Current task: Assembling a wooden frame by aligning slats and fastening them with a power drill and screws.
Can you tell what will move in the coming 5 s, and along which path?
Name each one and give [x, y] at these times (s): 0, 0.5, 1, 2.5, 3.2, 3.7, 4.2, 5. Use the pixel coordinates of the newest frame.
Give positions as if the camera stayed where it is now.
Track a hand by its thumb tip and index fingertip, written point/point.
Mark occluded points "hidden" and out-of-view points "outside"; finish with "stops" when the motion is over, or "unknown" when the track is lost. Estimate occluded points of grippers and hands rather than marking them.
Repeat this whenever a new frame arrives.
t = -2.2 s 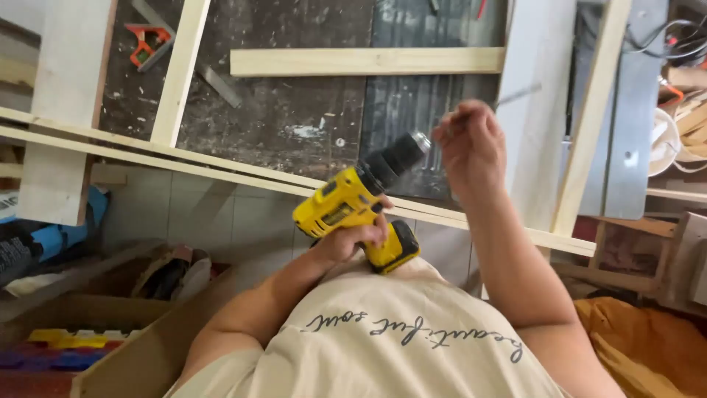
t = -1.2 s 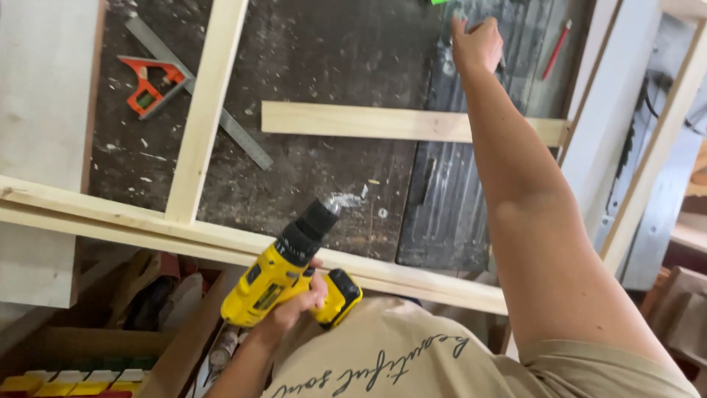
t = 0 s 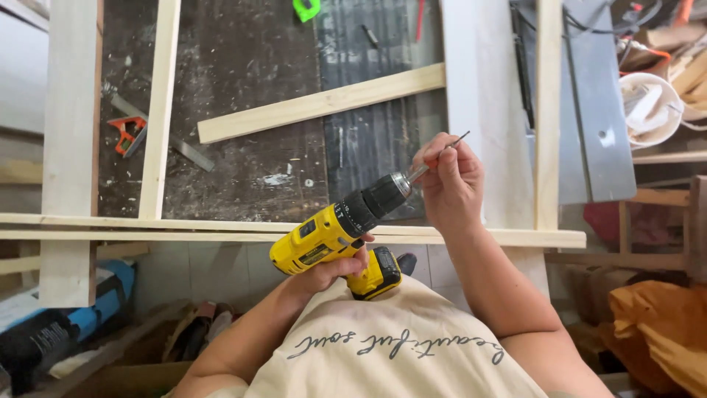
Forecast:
yellow cordless drill: [324, 237] [435, 324] [391, 346] [346, 276] [472, 318] [479, 305] [556, 186] [547, 174]
countersink bit with orange collar: [439, 156] [561, 229] [546, 258] [461, 219] [496, 243] [503, 222] hidden hidden
long pine slat: [221, 237] [221, 237] [221, 237] [221, 237] [221, 237] [221, 237] [409, 239] [442, 242]
left hand: [364, 264]/[374, 243] [432, 300]/[433, 301] [413, 299]/[402, 303] [365, 274]/[357, 248] [418, 317]/[412, 298] [471, 307]/[454, 301] [537, 173]/[537, 171] [532, 167]/[528, 163]
right hand: [452, 151]/[429, 159] [583, 233]/[552, 234] [559, 264]/[526, 257] [416, 212]/[430, 210] [544, 271]/[539, 241] [521, 239]/[511, 226] [572, 244]/[559, 230] [579, 255]/[573, 230]

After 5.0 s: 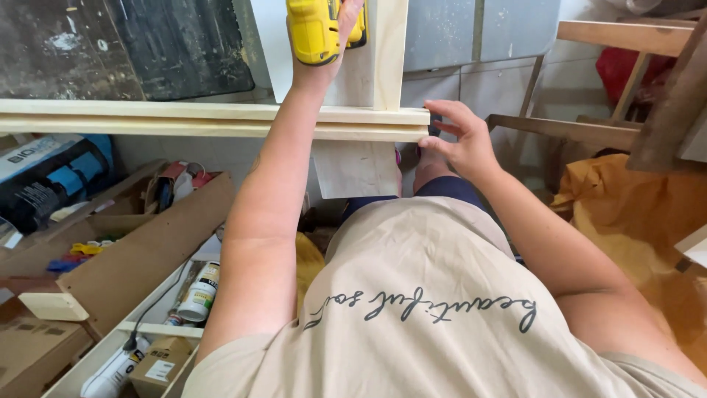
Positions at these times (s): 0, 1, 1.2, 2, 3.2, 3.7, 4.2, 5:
long pine slat: [215, 129] [204, 121] [204, 119] [193, 120] [196, 122] [205, 125] stops
left hand: [356, 4]/outside [331, 128]/[331, 104] [330, 126]/[339, 100] [320, 118]/[346, 98] [324, 123]/[348, 104] [321, 125]/[348, 109] [321, 123]/[350, 107] [327, 123]/[355, 106]
right hand: [421, 142]/[427, 105] [421, 133]/[431, 103] [413, 132]/[431, 103] [415, 111]/[415, 104] [409, 126]/[423, 117] [408, 128]/[426, 115] [411, 128]/[427, 112] [417, 142]/[431, 114]

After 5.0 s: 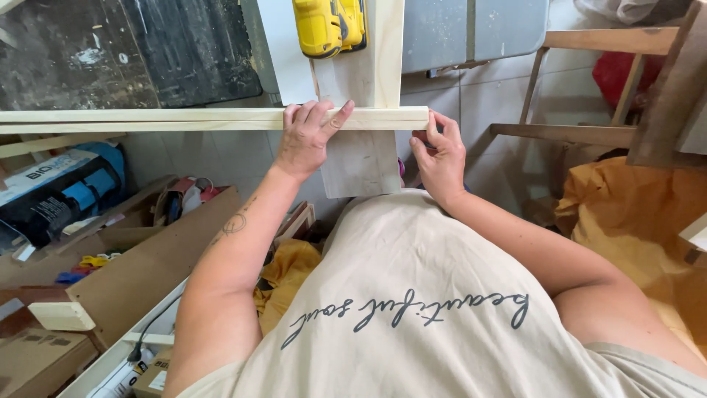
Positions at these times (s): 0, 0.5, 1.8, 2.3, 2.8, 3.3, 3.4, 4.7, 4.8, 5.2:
long pine slat: [215, 125] [220, 123] [226, 135] [230, 127] [229, 129] stops
left hand: [327, 123]/[353, 106] [327, 122]/[353, 106] [321, 130]/[322, 127] [312, 125]/[323, 114] [314, 124]/[329, 115] [317, 124]/[333, 116] [318, 124]/[333, 116] [312, 121]/[325, 107] stops
right hand: [414, 139]/[426, 112] [419, 146]/[430, 111] [435, 119]/[423, 139] [416, 142]/[434, 114] [421, 132]/[433, 112] [426, 126]/[434, 109] [426, 126]/[434, 110] [414, 133]/[423, 107] [415, 133]/[424, 106] [424, 135]/[432, 111]

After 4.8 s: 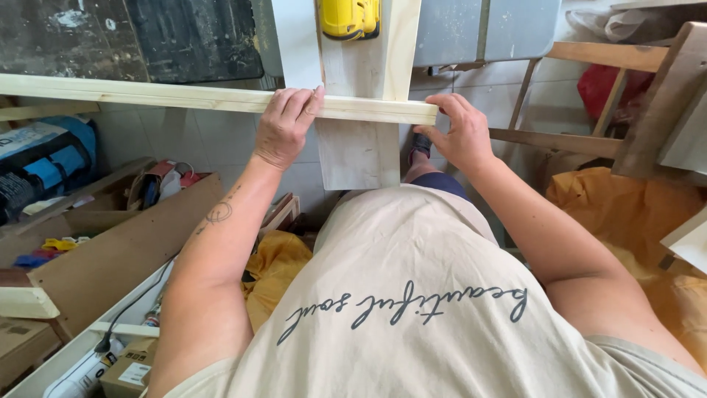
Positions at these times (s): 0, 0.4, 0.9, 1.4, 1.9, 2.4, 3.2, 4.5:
yellow cordless drill: [346, 17] [346, 17] [346, 17] [346, 17] [346, 17] [346, 17] outside [429, 210]
long pine slat: [215, 103] [220, 104] [225, 105] [207, 105] [189, 102] [264, 106] [284, 116] [385, 114]
left hand: [311, 105]/[325, 90] [310, 105]/[326, 91] [310, 107]/[325, 91] [311, 105]/[328, 93] [300, 105]/[315, 92] [304, 107]/[309, 96] outside [457, 209]/[452, 195]
right hand: [416, 127]/[428, 99] [426, 129]/[435, 105] [438, 112]/[431, 112] [404, 138]/[423, 84] [354, 117]/[335, 126] [360, 109]/[359, 117] [384, 112]/[352, 119] [349, 109]/[355, 109]

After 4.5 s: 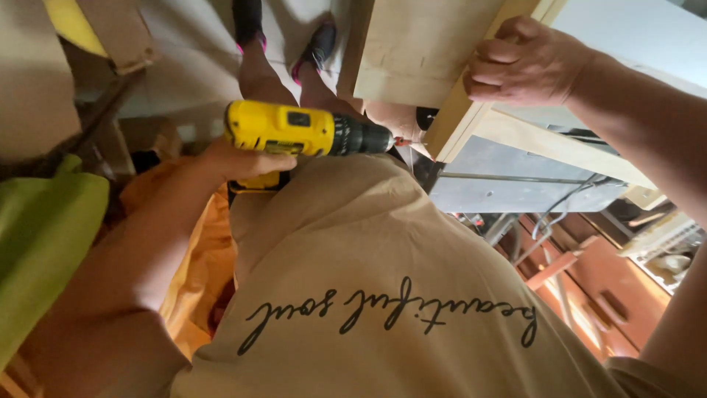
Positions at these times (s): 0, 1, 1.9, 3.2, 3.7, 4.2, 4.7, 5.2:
yellow cordless drill: [298, 132] [292, 113] [313, 114] [320, 102] [321, 101] [328, 104] stops
countersink bit with orange collar: [404, 143] [383, 133] [406, 134] [411, 132] [411, 132] [416, 135] stops
left hand: [295, 163]/[299, 145] [291, 154]/[302, 143] [311, 158]/[320, 152] [322, 148]/[320, 149] [323, 148]/[320, 150] [331, 150]/[326, 153] stops
right hand: [476, 61]/[480, 77] [462, 82]/[470, 84] [474, 69]/[491, 82] stops

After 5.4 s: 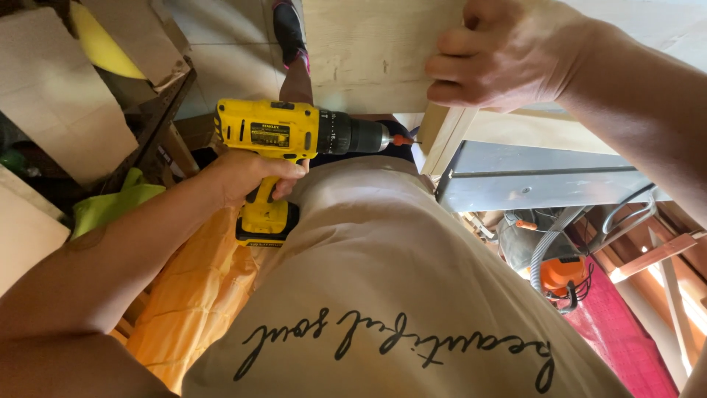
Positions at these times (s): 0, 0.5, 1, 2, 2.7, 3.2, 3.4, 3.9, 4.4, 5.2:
yellow cordless drill: [285, 130] [289, 132] [295, 132] [298, 131] [202, 155] [217, 188] [375, 198] [320, 290] [472, 98] [370, 164]
countersink bit with orange collar: [402, 140] [404, 144] [409, 141] [409, 143] [344, 134] [415, 44] [651, 8] outside outside hidden
long pine slat: [433, 124] [437, 125] [436, 123] [434, 124] [439, 118] outside stops
left hand: [304, 172]/[304, 175] [308, 173]/[298, 180] [314, 173]/[309, 177] [315, 172]/[303, 178] [239, 191]/[252, 181] [276, 199]/[301, 172] [399, 160]/[434, 134] [375, 255]/[417, 238] [493, 196]/[523, 166] [439, 202]/[451, 159]
right hand: [447, 62]/[477, 85] [449, 62]/[478, 88] [445, 63]/[479, 87] [454, 60]/[477, 82] [468, 67]/[471, 76] [508, 198]/[511, 97] outside/[599, 89] unknown

